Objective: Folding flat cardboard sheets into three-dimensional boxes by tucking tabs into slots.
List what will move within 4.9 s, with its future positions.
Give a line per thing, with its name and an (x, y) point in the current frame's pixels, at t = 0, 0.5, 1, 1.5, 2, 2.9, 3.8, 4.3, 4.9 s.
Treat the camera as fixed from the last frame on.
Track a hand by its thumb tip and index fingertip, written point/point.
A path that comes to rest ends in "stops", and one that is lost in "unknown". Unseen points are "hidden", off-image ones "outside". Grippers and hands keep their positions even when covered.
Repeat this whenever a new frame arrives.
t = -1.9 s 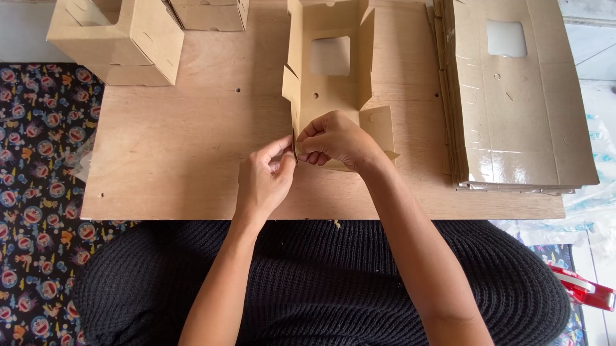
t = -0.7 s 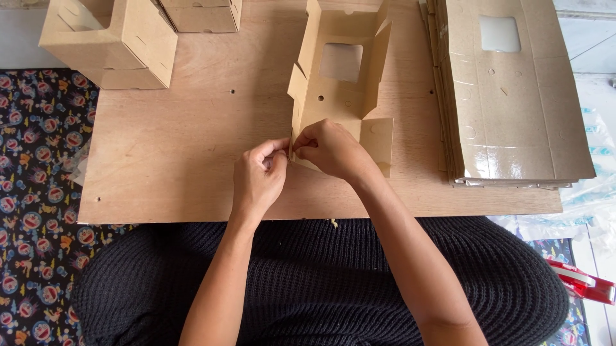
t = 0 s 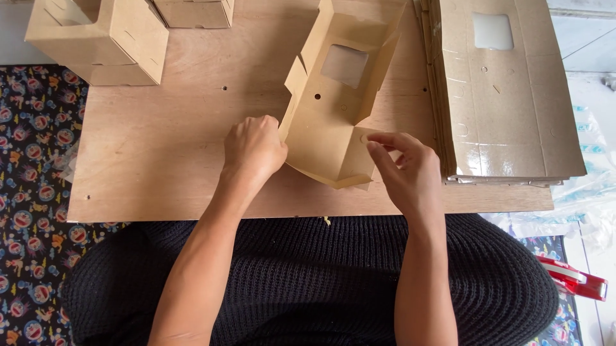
brown cardboard window box: (333, 100) (323, 109) (324, 109) (304, 110) (295, 112) (294, 107) (299, 102) (304, 98) (312, 94)
left hand: (275, 144)/(271, 145) (270, 159)/(263, 165) (348, 191)/(345, 179) (317, 174)/(320, 166) (307, 166)/(308, 168) (313, 172)/(317, 161) (317, 186)/(321, 153) (319, 178)/(323, 161) (316, 175)/(320, 166)
right hand: (369, 146)/(366, 139) (384, 155)/(388, 148) (369, 171)/(369, 164) (343, 177)/(347, 159) (326, 175)/(328, 153) (327, 172)/(337, 159) (335, 165)/(351, 158) (340, 158)/(357, 155) (335, 160)/(352, 159)

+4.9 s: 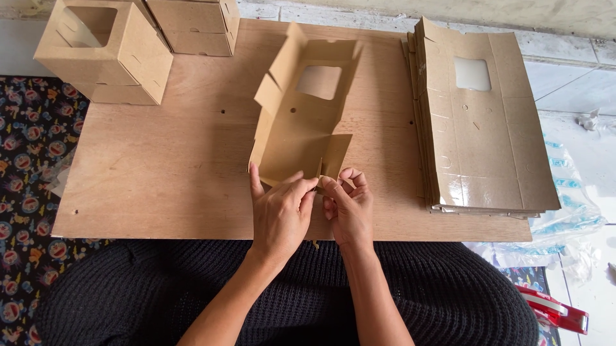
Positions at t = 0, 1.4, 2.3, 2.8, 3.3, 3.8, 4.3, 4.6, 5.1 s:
brown cardboard window box: (309, 115) (301, 117) (308, 117) (312, 118) (303, 118) (313, 122) (314, 118) (315, 117) (323, 124)
left hand: (310, 191)/(314, 183) (311, 179)/(313, 177) (311, 182)/(317, 173) (316, 175)/(315, 185) (310, 177)/(308, 181) (327, 154)/(311, 179) (262, 134)/(270, 130) (271, 151)/(277, 143) (279, 138)/(283, 132)
right hand: (328, 177)/(345, 177) (332, 177)/(336, 170) (328, 180)/(331, 171) (332, 178)/(330, 168) (342, 178)/(342, 164) (338, 172)/(339, 165) (294, 128)/(298, 121) (288, 131)/(287, 138) (302, 141)/(304, 153)

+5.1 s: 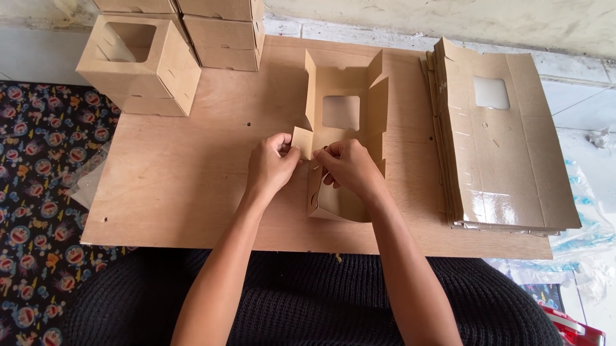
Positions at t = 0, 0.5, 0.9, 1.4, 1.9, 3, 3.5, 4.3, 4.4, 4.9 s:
brown cardboard window box: (341, 141) (341, 145) (344, 150) (354, 146) (358, 154) (363, 152) (362, 154) (354, 153) (354, 151) (348, 150)
left hand: (297, 154)/(301, 148) (311, 164)/(312, 153) (321, 179)/(314, 166) (305, 166)/(307, 170) (306, 168)/(310, 169) (310, 170)/(308, 175) (314, 168)/(311, 176) (311, 172)/(303, 169) (315, 177)/(307, 179) (308, 180)/(299, 177)
right hand: (320, 157)/(322, 169) (318, 144)/(313, 172) (306, 142)/(319, 159) (327, 161)/(327, 163) (325, 181)/(326, 180) (323, 185)/(316, 178) (323, 183)/(317, 188) (326, 173)/(321, 177) (321, 169)/(318, 174) (318, 169)/(316, 174)

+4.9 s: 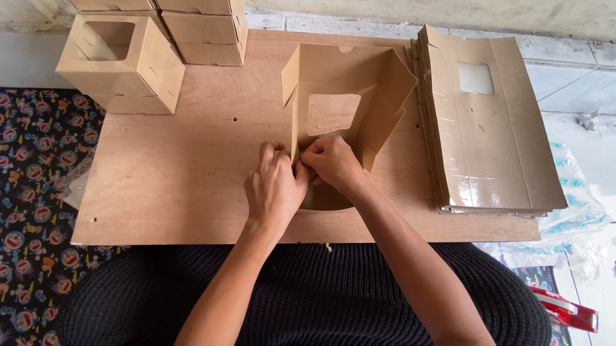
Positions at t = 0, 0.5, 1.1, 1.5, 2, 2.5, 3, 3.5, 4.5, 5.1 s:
left hand: (297, 169)/(288, 167) (295, 166)/(287, 167) (297, 159)/(292, 142) (300, 159)/(297, 143) (305, 161)/(299, 147) (302, 158)/(300, 148) (305, 163)/(296, 145) (300, 165)/(321, 152) (300, 133)/(302, 139) (313, 152)/(308, 156)
right hand: (307, 158)/(305, 163) (308, 159)/(306, 164) (304, 154)/(307, 156) (310, 155)/(311, 158) (310, 158)/(309, 158) (307, 160)/(309, 163) (312, 156)/(310, 158) (319, 158)/(318, 160) (313, 161)/(315, 164) (317, 165)/(319, 166)

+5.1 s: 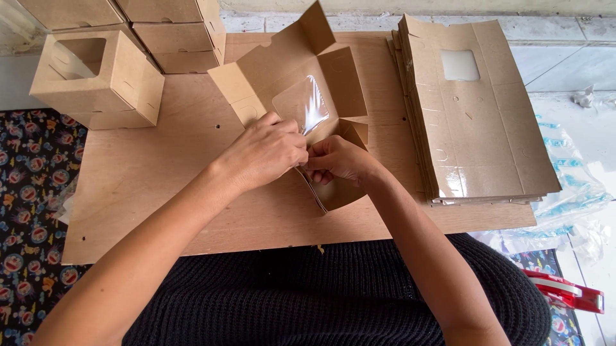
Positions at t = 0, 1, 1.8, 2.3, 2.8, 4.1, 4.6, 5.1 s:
brown cardboard window box: (313, 131) (310, 130) (308, 133) (310, 133) (313, 133) (321, 140) (322, 139) (326, 136)
left hand: (297, 154)/(292, 159) (295, 155)/(291, 161) (276, 162)/(256, 148) (286, 144)/(280, 142) (292, 149)/(282, 136) (296, 145)/(293, 136) (289, 141)/(283, 131) (321, 167)/(324, 156)
right hand: (303, 167)/(306, 167) (322, 162)/(317, 164) (319, 159)/(316, 131) (321, 151)/(305, 135) (315, 149)/(313, 144) (335, 140)/(346, 134) (343, 146)/(352, 137) (365, 153)/(362, 155)

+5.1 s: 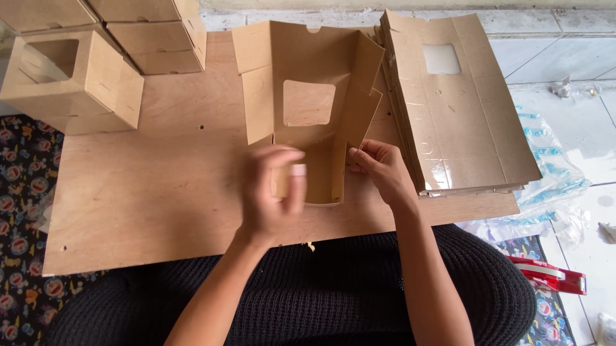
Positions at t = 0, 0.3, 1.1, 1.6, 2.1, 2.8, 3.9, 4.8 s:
brown cardboard window box: (308, 134) (308, 136) (305, 126) (298, 130) (299, 143) (306, 139) stops
left hand: (302, 163)/(304, 151) (331, 161)/(356, 157) (347, 134)/(343, 141) (310, 137)/(316, 127) (312, 162)/(320, 157) (325, 165)/(331, 165) (329, 163)/(334, 159) (330, 160)/(332, 160)
right hand: (348, 149)/(344, 151) (345, 161)/(353, 161) (344, 180)/(342, 164) (346, 179)/(345, 162) (334, 164)/(338, 182) (349, 168)/(348, 168) (341, 166)/(344, 170) (348, 160)/(347, 163)

